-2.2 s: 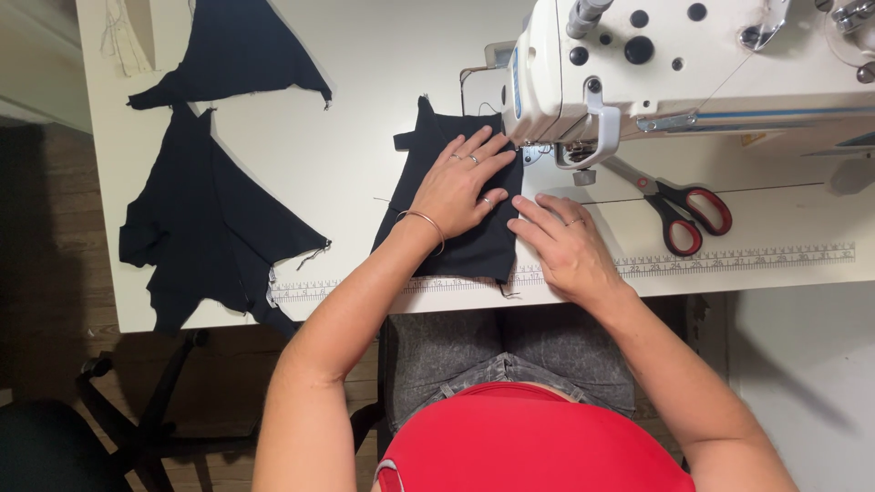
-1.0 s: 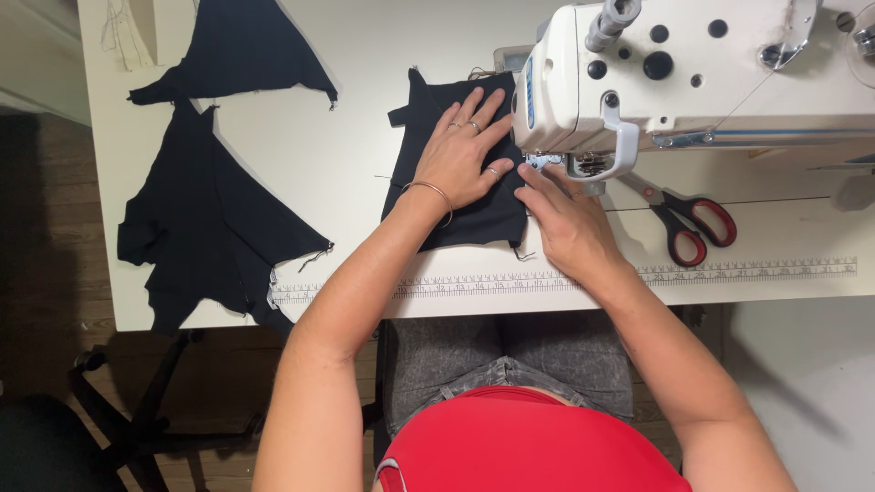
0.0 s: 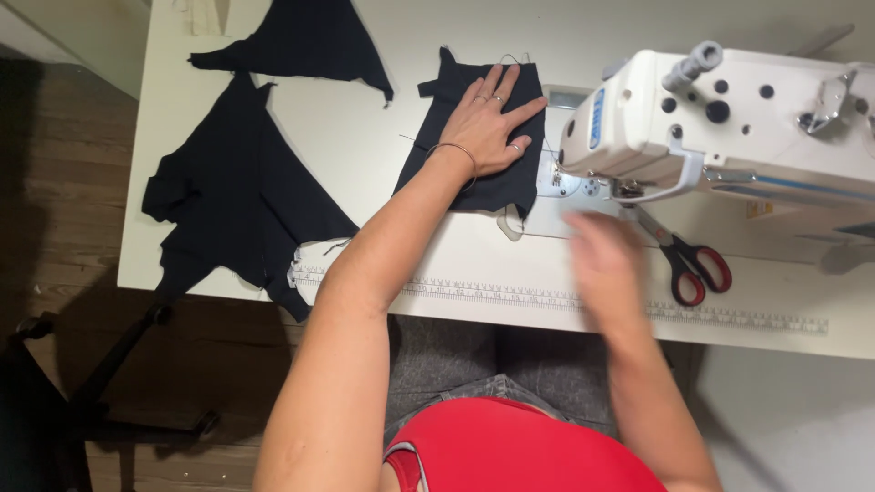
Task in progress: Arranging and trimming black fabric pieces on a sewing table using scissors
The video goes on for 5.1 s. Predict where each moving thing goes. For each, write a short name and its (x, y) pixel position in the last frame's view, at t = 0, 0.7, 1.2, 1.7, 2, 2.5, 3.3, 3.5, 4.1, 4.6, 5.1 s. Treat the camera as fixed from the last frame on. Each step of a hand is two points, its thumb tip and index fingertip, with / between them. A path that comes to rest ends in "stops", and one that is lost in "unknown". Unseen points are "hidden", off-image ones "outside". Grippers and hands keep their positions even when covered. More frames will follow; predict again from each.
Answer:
black fabric piece: (472, 144) (459, 156) (461, 169) (455, 244) (445, 242) (443, 241) (458, 238) (453, 239) stops
scissors with red and black handles: (674, 250) (615, 295) (540, 214) (579, 284) (509, 223) (502, 202) (525, 199) (516, 220) (522, 225) (455, 324) (408, 301)
left hand: (528, 140)/(545, 99) (493, 136)/(485, 124) (489, 149)/(488, 142) (467, 146)/(473, 119) (473, 138)/(467, 138) (434, 117)/(443, 116) (487, 132)/(492, 138) (492, 126)/(496, 131) (361, 71)/(350, 64) (389, 236)/(381, 241) (384, 236)/(379, 242)
right hand: (578, 243)/(568, 217) (623, 332)/(617, 286) (545, 235)/(547, 208) (607, 317)/(586, 278) (535, 243)/(510, 230) (516, 220)/(505, 198) (552, 227)/(543, 214) (546, 245)/(521, 225) (542, 251)/(525, 219) (492, 345)/(473, 310) (428, 315)/(421, 290)

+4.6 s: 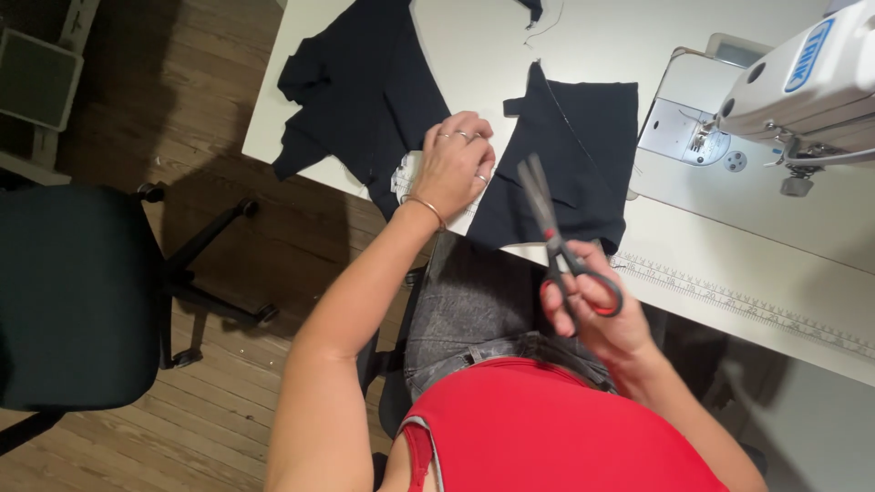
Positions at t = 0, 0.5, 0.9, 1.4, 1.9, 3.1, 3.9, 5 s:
black fabric piece: (567, 164) (567, 164) (567, 164) (561, 170) (604, 137) (614, 172) (613, 170) (622, 214)
scissors with red and black handles: (554, 243) (509, 212) (795, 264) (830, 250) stops
left hand: (490, 159)/(482, 161) (488, 154)/(481, 160) (439, 168)/(484, 144) (483, 236)/(497, 237) (657, 28)/(678, 2) (508, 106)/(525, 100) (493, 121)/(494, 114) (513, 150)/(516, 154)
right hand: (579, 280)/(566, 245) (517, 237)/(514, 215) (791, 312)/(810, 286) (598, 236)/(623, 226) (638, 216)/(642, 222) (730, 213)/(792, 194) (708, 228)/(723, 229) (757, 195)/(748, 225)

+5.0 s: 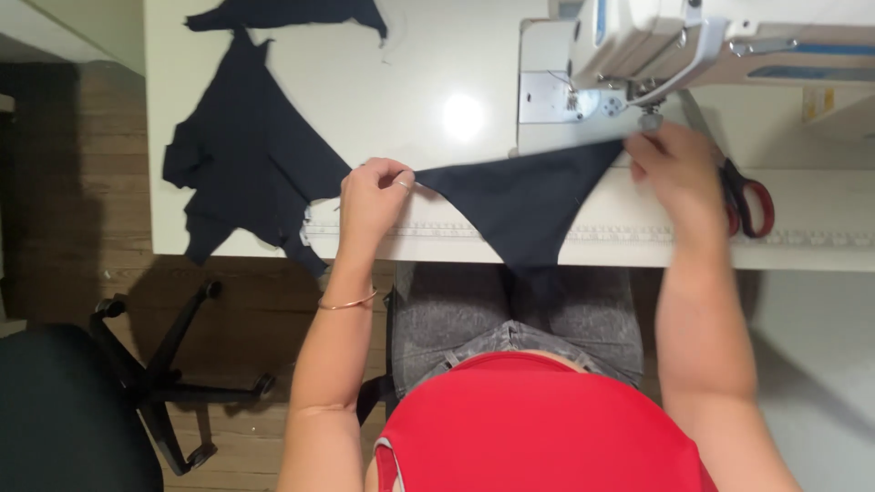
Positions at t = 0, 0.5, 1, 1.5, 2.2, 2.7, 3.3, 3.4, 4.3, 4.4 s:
black fabric piece: (522, 202) (509, 180) (458, 165) stops
left hand: (406, 176)/(412, 178) (473, 188)/(494, 175) (539, 233)/(546, 223) (544, 212)/(545, 209) (543, 190)/(534, 196) (540, 202)/(541, 196) (549, 196)/(545, 197) (555, 199)/(546, 199) (571, 209)/(564, 209) (571, 210)/(566, 209)
right hand: (638, 142)/(641, 172) (618, 261)/(614, 260) (596, 229)/(561, 221) (564, 208)/(575, 211) (551, 217)/(565, 214) (575, 212)/(555, 213) (576, 207)/(593, 196) (577, 207)/(588, 196) (574, 207)/(597, 194) (575, 206)/(597, 194)

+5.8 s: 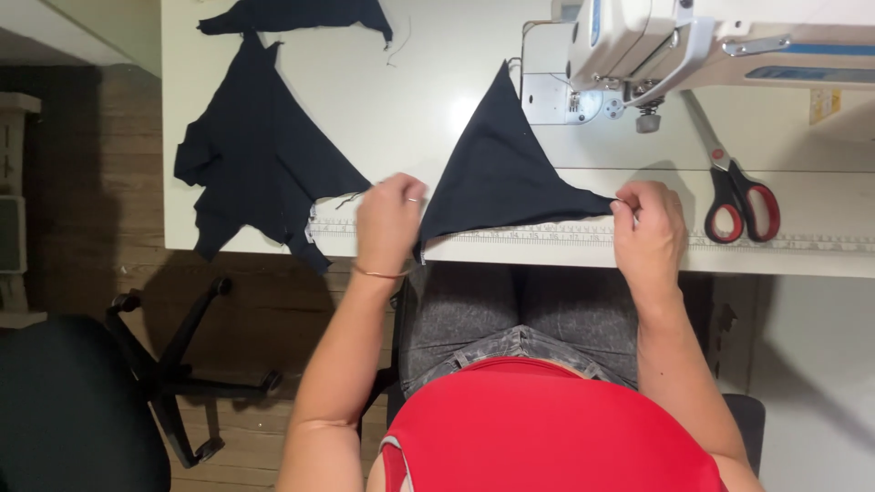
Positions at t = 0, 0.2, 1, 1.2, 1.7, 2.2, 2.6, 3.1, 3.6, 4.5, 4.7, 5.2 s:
black fabric piece: (499, 175) (502, 171) (507, 166) (509, 174) (512, 170) (511, 175) (515, 181) (522, 166) (511, 159) (518, 173) (516, 173) (513, 182)
left hand: (424, 184)/(424, 189) (423, 211)/(418, 191) (385, 208)/(395, 198) (391, 207)/(397, 204) (380, 215)/(386, 221) (380, 221)/(394, 217) (392, 243)/(409, 233) (498, 227)/(521, 205) (510, 222)/(518, 189) (514, 86)/(513, 66) (521, 82)/(531, 63) (503, 55)/(503, 54)
right hand: (614, 203)/(623, 198) (617, 204)/(626, 198) (648, 213)/(652, 207) (644, 216)/(650, 211) (647, 215)/(655, 211) (668, 197)/(673, 193) (640, 217)/(656, 212) (657, 218)/(680, 210) (675, 175)/(700, 164) (470, 294)/(461, 229) (477, 290)/(463, 232) (487, 293)/(465, 237)

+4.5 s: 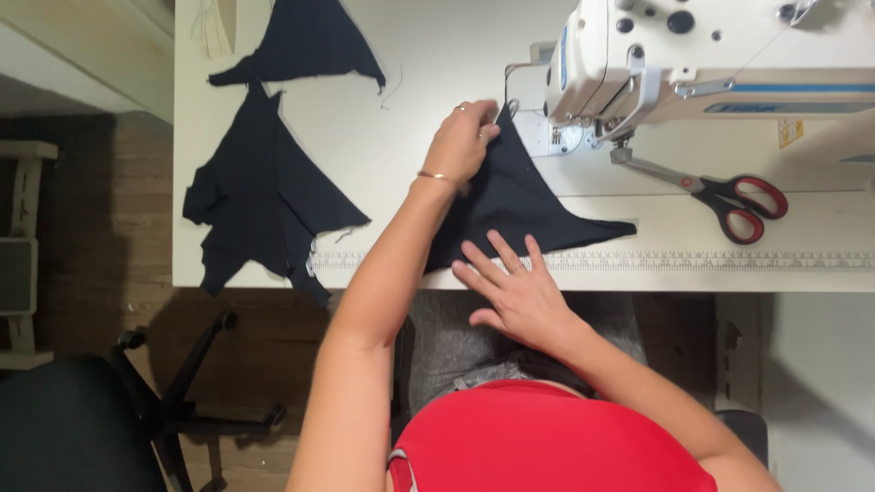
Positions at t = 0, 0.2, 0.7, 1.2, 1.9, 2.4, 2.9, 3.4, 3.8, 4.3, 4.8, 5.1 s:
black fabric piece: (509, 205) (507, 204) (505, 210) (524, 199) (508, 204) (504, 224) (436, 67) (402, 21) stops
left hand: (499, 127)/(498, 109) (505, 123)/(514, 106) (488, 100)/(488, 99) (485, 140)/(506, 137) (413, 122)/(404, 81) (432, 277)/(426, 267) (301, 110)/(310, 84) (280, 158)/(289, 139) (435, 405)/(445, 401) (448, 424)/(446, 433) (290, 309)/(298, 301) (283, 259)/(270, 250)
right hand: (465, 324)/(454, 262) (472, 320)/(457, 265) (482, 322)/(459, 269) (485, 232)/(485, 205) (504, 217)/(527, 159) (498, 173)/(517, 165) (450, 10)/outside (449, 192)/(448, 197) unknown

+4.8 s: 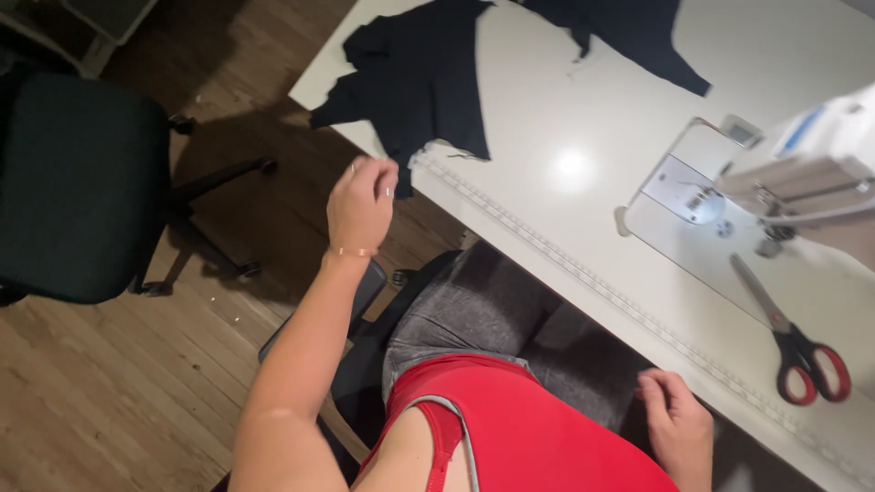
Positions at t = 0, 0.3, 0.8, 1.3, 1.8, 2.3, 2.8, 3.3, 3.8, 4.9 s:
black fabric piece: (417, 82) (417, 82) (421, 83) (431, 85) (465, 55) (626, 243) (602, 228) (598, 224) (592, 230) (596, 233)
left hand: (384, 183)/(395, 182) (395, 143)/(390, 128) (382, 129)/(385, 130) (368, 93)/(374, 87) (554, 130)/(571, 120) (606, 197)/(626, 197) (529, 231)/(531, 221) (560, 222)/(565, 220) (550, 215)/(564, 197) (561, 204)/(561, 205)
right hand: (645, 384)/(638, 383) (555, 299)/(551, 290) (404, 174)/(403, 129) (427, 163)/(425, 149) (624, 189)/(577, 166) (665, 270)/(697, 229) (621, 273)/(614, 260) (592, 211)/(600, 208) (618, 204)/(616, 194) (586, 193)/(592, 197)

